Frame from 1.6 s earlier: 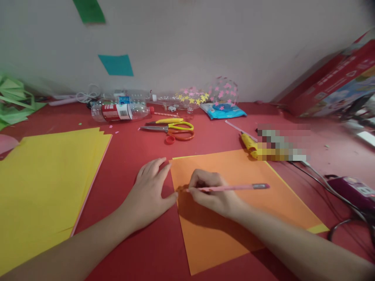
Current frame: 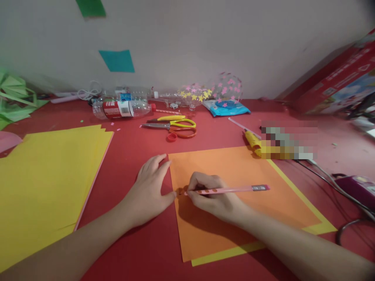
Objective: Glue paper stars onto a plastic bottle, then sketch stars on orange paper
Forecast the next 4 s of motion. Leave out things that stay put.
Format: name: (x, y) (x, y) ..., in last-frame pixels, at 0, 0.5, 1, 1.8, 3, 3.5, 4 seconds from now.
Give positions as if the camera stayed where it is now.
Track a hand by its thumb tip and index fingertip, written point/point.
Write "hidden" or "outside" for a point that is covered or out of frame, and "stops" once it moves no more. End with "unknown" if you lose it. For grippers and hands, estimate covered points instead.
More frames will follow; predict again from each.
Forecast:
pink pencil: (226, 190) (228, 191) (231, 192) (231, 193) (233, 196) (234, 199) (230, 203)

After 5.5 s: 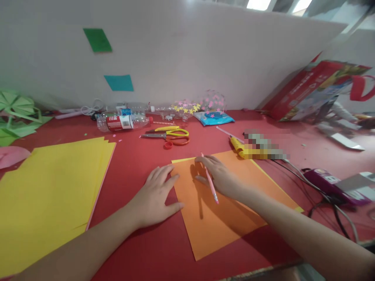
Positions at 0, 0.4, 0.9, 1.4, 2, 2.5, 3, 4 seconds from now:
pink pencil: (210, 180) (198, 160) (195, 167) (184, 174) (197, 154) (203, 152) (207, 177) (205, 180)
orange paper sheet: (225, 196) (217, 197) (218, 201) (190, 222) (200, 179) (197, 170) stops
single yellow paper sheet: (226, 195) (217, 198) (218, 201) (193, 223) (198, 185) (198, 174) stops
left hand: (182, 202)/(179, 176) (181, 202)/(180, 175) (180, 201)/(177, 181) (153, 168)/(154, 156) (157, 163)/(154, 157) (172, 190)/(167, 167) (165, 187)/(166, 169) (169, 198)/(163, 169)
right hand: (197, 174)/(195, 163) (194, 160)/(190, 155) (193, 163)/(188, 161) (176, 166)/(171, 165) (198, 146)/(188, 144) (182, 150)/(178, 156) (183, 170)/(176, 173) (181, 189)/(182, 191)

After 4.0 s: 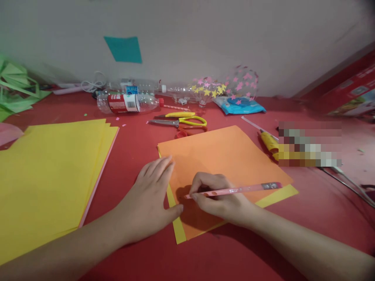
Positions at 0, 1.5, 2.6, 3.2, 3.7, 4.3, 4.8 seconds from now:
pink pencil: (233, 190) (238, 191) (233, 199) (238, 200) (242, 197) (239, 204) (237, 199)
right hand: (196, 197)/(198, 201) (199, 194)/(202, 197) (193, 197)/(194, 202) (197, 194)/(199, 198) (201, 191)/(203, 196) (198, 201)/(199, 206) (197, 199)/(199, 205)

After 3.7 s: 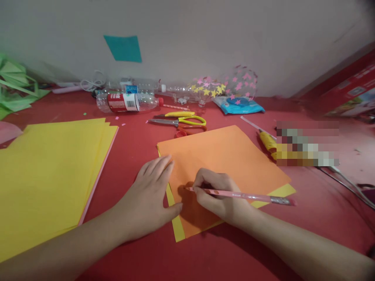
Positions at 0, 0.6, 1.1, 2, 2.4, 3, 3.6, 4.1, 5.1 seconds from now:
pink pencil: (241, 195) (237, 202) (235, 197) (239, 197) (229, 192) (229, 191) (233, 190) (236, 189) (230, 202)
right hand: (200, 189)/(202, 195) (197, 199)/(198, 204) (196, 198)/(198, 204) (199, 201)/(197, 200) (194, 198)/(194, 200) (191, 193)/(193, 196) (195, 193)/(199, 196) (197, 197)/(203, 199) (189, 196)/(190, 201)

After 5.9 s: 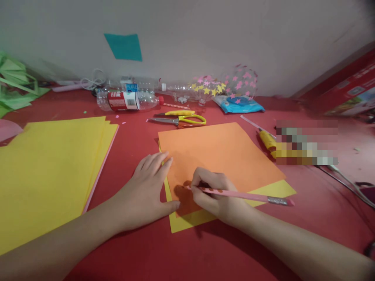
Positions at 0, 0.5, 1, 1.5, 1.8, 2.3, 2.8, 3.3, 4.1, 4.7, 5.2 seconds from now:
pink pencil: (238, 195) (236, 204) (235, 190) (240, 198) (233, 196) (234, 197) (237, 196) (241, 194) (231, 207) (240, 202) (244, 208)
right hand: (197, 189)/(201, 194) (192, 197)/(196, 203) (191, 191)/(196, 196) (197, 197)/(196, 198) (195, 201)/(196, 205) (193, 195)/(194, 198) (196, 194)/(197, 198) (201, 201)/(203, 203) (189, 201)/(189, 205) (196, 195)/(198, 198) (197, 199)/(199, 202)

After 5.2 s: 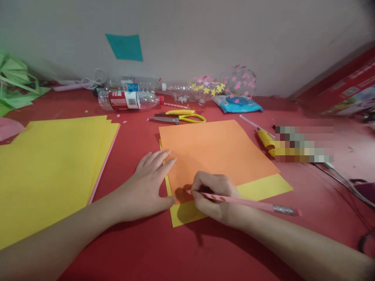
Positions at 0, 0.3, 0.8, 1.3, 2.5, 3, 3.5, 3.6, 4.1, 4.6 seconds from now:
pink pencil: (243, 202) (240, 209) (238, 211) (225, 191) (237, 158) (235, 157) (234, 157) (234, 157) (233, 157) (237, 156)
orange paper sheet: (213, 156) (213, 156) (213, 156) (214, 161) (246, 199) stops
single yellow paper sheet: (216, 172) (216, 172) (216, 172) (218, 174) (241, 200) stops
left hand: (175, 196)/(175, 160) (175, 196)/(174, 160) (178, 196)/(175, 160) (172, 179)/(175, 161) (178, 189)/(181, 171) stops
right hand: (198, 195)/(199, 198) (199, 201)/(197, 206) (195, 201)/(196, 207) (199, 166)/(189, 161) (204, 162)/(208, 162) (203, 162)/(209, 163) (202, 159)/(208, 161) (202, 157)/(208, 160) (202, 156)/(207, 159) (207, 159)/(213, 159)

